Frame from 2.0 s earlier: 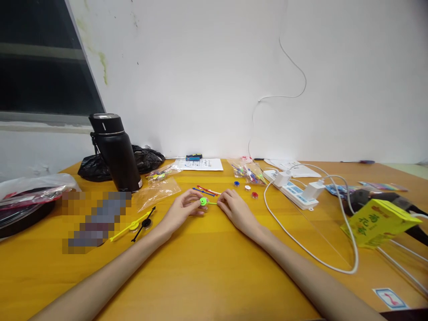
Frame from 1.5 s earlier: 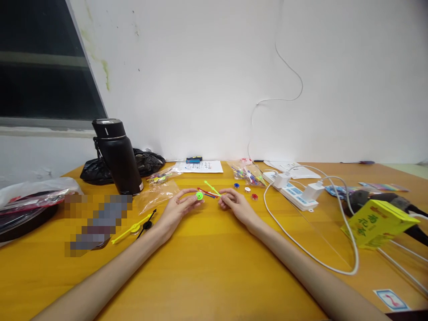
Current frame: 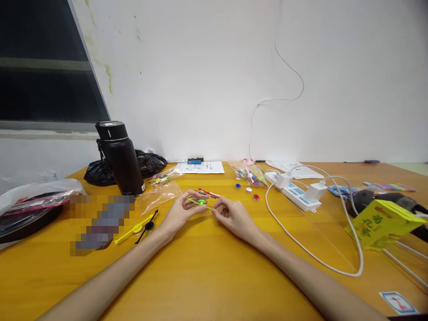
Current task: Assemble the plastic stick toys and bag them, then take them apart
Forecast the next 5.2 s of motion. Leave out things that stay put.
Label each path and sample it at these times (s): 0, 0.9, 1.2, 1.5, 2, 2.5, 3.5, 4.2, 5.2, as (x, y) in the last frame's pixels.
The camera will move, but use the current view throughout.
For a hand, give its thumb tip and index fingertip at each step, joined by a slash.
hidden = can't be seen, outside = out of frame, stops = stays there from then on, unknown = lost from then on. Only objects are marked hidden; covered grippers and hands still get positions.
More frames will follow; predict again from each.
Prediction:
green plastic disc: (201, 202) (200, 202) (201, 200) (201, 201) (200, 201) (200, 200) (199, 199) (138, 207) (138, 219)
green plastic stick: (201, 204) (200, 203) (201, 202) (201, 203) (200, 203) (201, 202) (199, 201) (137, 209) (138, 219)
red plastic disc: (256, 197) (256, 197) (256, 197) (256, 197) (256, 197) (256, 197) (256, 197) (256, 197) (224, 205)
left hand: (207, 207)/(201, 200) (206, 204)/(207, 197) (206, 202)/(206, 198) (206, 203)/(207, 198) (206, 203)/(207, 198) (206, 202)/(206, 196) (203, 199)/(202, 195) (147, 208)/(143, 207) (195, 209)/(197, 208)
right hand: (213, 212)/(214, 212) (211, 214)/(210, 213) (212, 214)/(211, 215) (212, 214)/(210, 215) (211, 213)/(211, 215) (212, 213)/(213, 217) (211, 219)/(205, 222) (212, 221)/(206, 223) (249, 199)/(246, 198)

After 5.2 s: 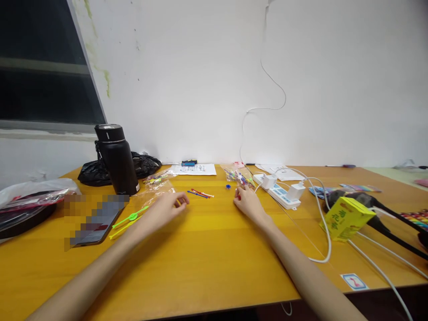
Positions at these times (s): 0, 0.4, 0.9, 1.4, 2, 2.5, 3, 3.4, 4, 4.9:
red plastic disc: (214, 203) (201, 206) (200, 204) (201, 204) (200, 205) (201, 205) (201, 205) (196, 199) (196, 196) (197, 195)
red plastic stick: (200, 193) (200, 193) (200, 193) (200, 193) (208, 195) (210, 191) (211, 190) (208, 183) (197, 191) (196, 193)
left hand: (187, 206)/(189, 206) (203, 209)/(204, 204) (203, 206)/(202, 203) (203, 207)/(202, 203) (204, 207)/(202, 204) (203, 208)/(202, 204) (204, 208)/(203, 204) (199, 201)/(197, 198) (196, 197)/(196, 192) (196, 197)/(197, 193)
right hand: (237, 198)/(235, 197) (207, 211)/(203, 202) (214, 204)/(208, 202) (214, 203)/(207, 200) (219, 199)/(219, 201) (219, 198)/(219, 200) (219, 196)/(218, 199) (212, 193)/(217, 195) (207, 199)/(205, 199) (207, 198)/(206, 198)

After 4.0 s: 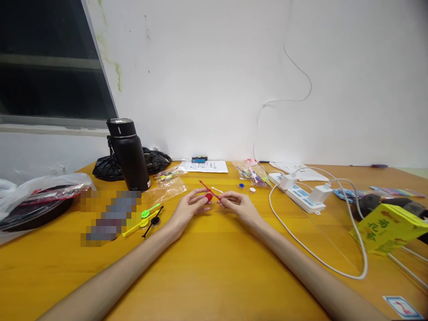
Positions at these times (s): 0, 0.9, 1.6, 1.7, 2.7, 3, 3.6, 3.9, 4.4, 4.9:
red plastic disc: (209, 195) (210, 194) (208, 193) (208, 193) (209, 201) (209, 204) (205, 192) (200, 192) (196, 192) (178, 185)
red plastic stick: (210, 190) (209, 192) (208, 193) (208, 193) (209, 202) (211, 205) (205, 195) (200, 192) (196, 194) (178, 186)
left hand: (210, 197)/(209, 191) (210, 197)/(210, 192) (208, 196)/(207, 188) (208, 196)/(208, 188) (215, 205)/(216, 199) (214, 204)/(215, 200) (208, 193)/(208, 188) (204, 190)/(206, 189) (198, 187)/(202, 192) (181, 178)/(183, 182)
right hand: (221, 200)/(218, 199) (222, 198)/(219, 198) (220, 202)/(219, 202) (220, 202)/(220, 201) (218, 209)/(215, 210) (218, 209)/(214, 212) (214, 218)/(209, 220) (217, 213)/(211, 215) (223, 207)/(217, 209) (224, 207)/(218, 209)

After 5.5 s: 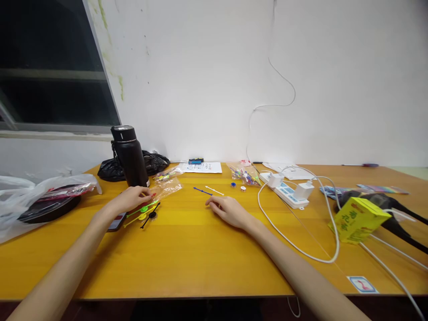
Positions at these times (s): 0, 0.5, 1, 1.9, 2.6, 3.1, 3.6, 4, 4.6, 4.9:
red plastic disc: (148, 195) (147, 199) (145, 204) stops
red plastic stick: (150, 195) (149, 199) (147, 204) stops
blue plastic disc: (233, 185) (233, 185) (233, 185) (233, 185) (225, 184) (204, 203) (204, 204) (200, 195) stops
left hand: (155, 198)/(151, 201) (162, 193)/(163, 191) (202, 205)/(208, 206) (201, 198)/(205, 199) (203, 195)/(200, 191) (202, 193)/(197, 188) (204, 209)/(205, 201) (204, 200)/(201, 197) (203, 199)/(197, 195) (204, 199)/(202, 194)
right hand: (212, 205)/(207, 206) (198, 212)/(191, 210) (88, 307)/(100, 285) (184, 206)/(178, 209) (224, 188)/(220, 186) (208, 194)/(204, 198) (207, 195)/(208, 200) (207, 195)/(208, 199) (208, 201)/(204, 201) (211, 198)/(209, 199)

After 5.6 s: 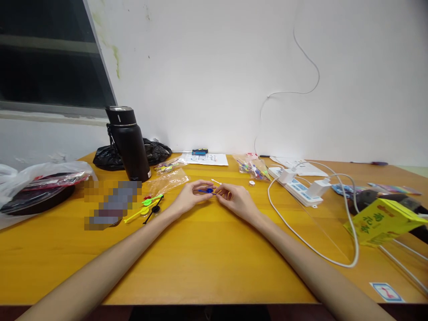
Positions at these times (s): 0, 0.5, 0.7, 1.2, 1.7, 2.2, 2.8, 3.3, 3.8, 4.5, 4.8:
blue plastic disc: (209, 191) (206, 189) (206, 189) (205, 184) (207, 183) (203, 180) (171, 193) (173, 186) (168, 198) stops
blue plastic stick: (208, 191) (206, 189) (206, 189) (206, 186) (206, 185) (203, 181) (173, 192) (171, 196) (167, 200) stops
white plastic disc: (251, 182) (251, 182) (251, 182) (251, 182) (251, 182) (251, 182) (251, 182) (251, 182) (235, 188) (210, 198) (208, 192)
left hand: (214, 197)/(214, 186) (214, 195)/(214, 188) (213, 194)/(214, 188) (211, 188)/(211, 184) (209, 183)/(213, 182) (207, 179)/(210, 178) (175, 196)/(177, 198) (175, 192)/(178, 185) (174, 187)/(174, 183) (212, 199)/(212, 194) (212, 194)/(210, 191)
right hand: (219, 196)/(215, 195) (217, 200)/(213, 197) (217, 200)/(212, 197) (215, 200)/(211, 199) (214, 201)/(211, 203) (214, 200)/(211, 202) (214, 201)/(212, 203) (215, 200)/(213, 203) (244, 186)/(240, 183) (216, 201)/(207, 195) (232, 189)/(226, 184)

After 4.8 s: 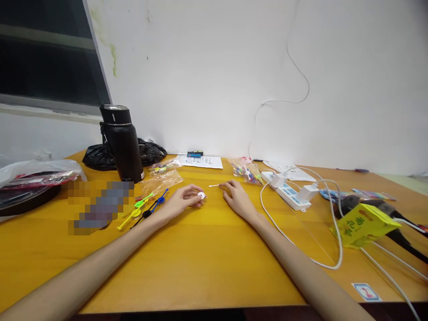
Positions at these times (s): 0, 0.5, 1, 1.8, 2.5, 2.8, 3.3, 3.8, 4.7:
white plastic stick: (217, 185) (218, 188) (216, 186) (212, 190) (209, 195) (207, 198) (207, 201) stops
left hand: (205, 197)/(204, 194) (206, 197)/(204, 194) (205, 196)/(203, 193) (204, 199)/(202, 188) (206, 202)/(205, 192) (206, 204)/(206, 192) stops
right hand: (225, 192)/(219, 188) (223, 191)/(220, 188) (218, 188)/(219, 188) (210, 192)/(209, 192) (207, 199)/(207, 195) (207, 200)/(206, 192) (206, 202)/(203, 199) (207, 205)/(206, 202) (207, 206)/(207, 203)

